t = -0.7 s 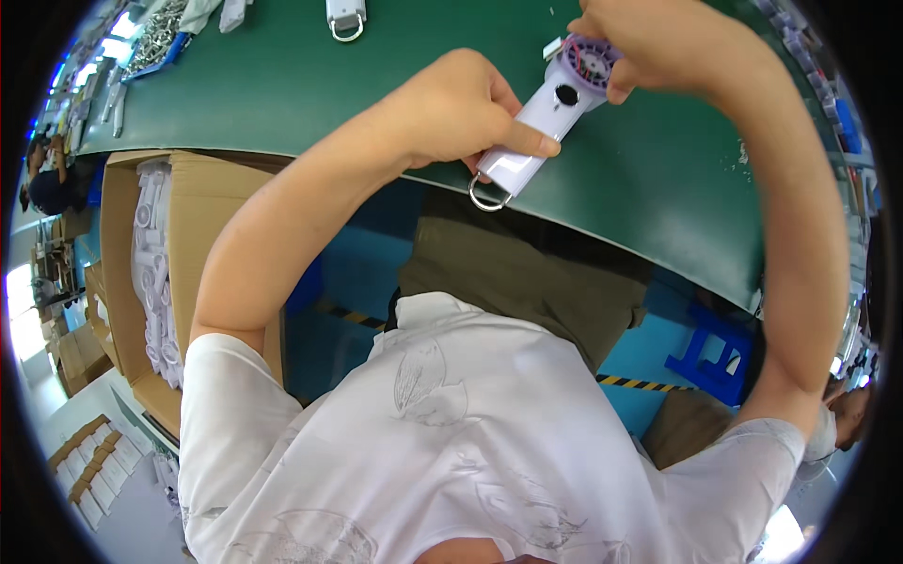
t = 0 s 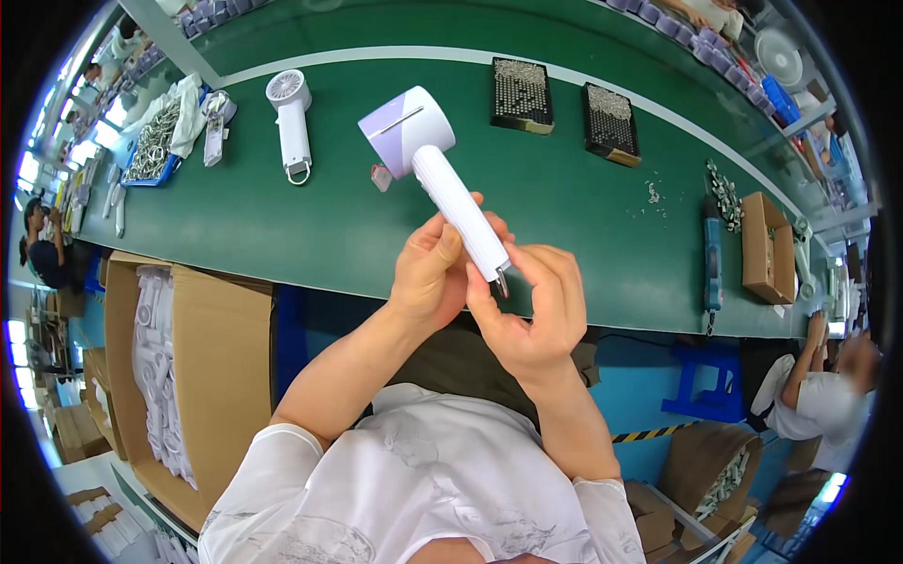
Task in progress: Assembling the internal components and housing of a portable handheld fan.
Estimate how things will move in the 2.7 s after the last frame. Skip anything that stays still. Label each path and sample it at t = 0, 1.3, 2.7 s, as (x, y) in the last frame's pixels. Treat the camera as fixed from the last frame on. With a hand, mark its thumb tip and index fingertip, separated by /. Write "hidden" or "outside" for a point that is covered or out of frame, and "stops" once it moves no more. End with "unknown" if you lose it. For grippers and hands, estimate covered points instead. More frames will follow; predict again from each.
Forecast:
white and lavender handheld fan: (439, 180) (503, 190) (456, 110)
teal electric screwdriver: (713, 254) (713, 254) (638, 19)
left hand: (442, 227)/(477, 193) (527, 231)/(531, 235) (473, 132)/(481, 139)
right hand: (481, 262)/(516, 245) (541, 292)/(556, 274) (616, 8)/(594, 12)

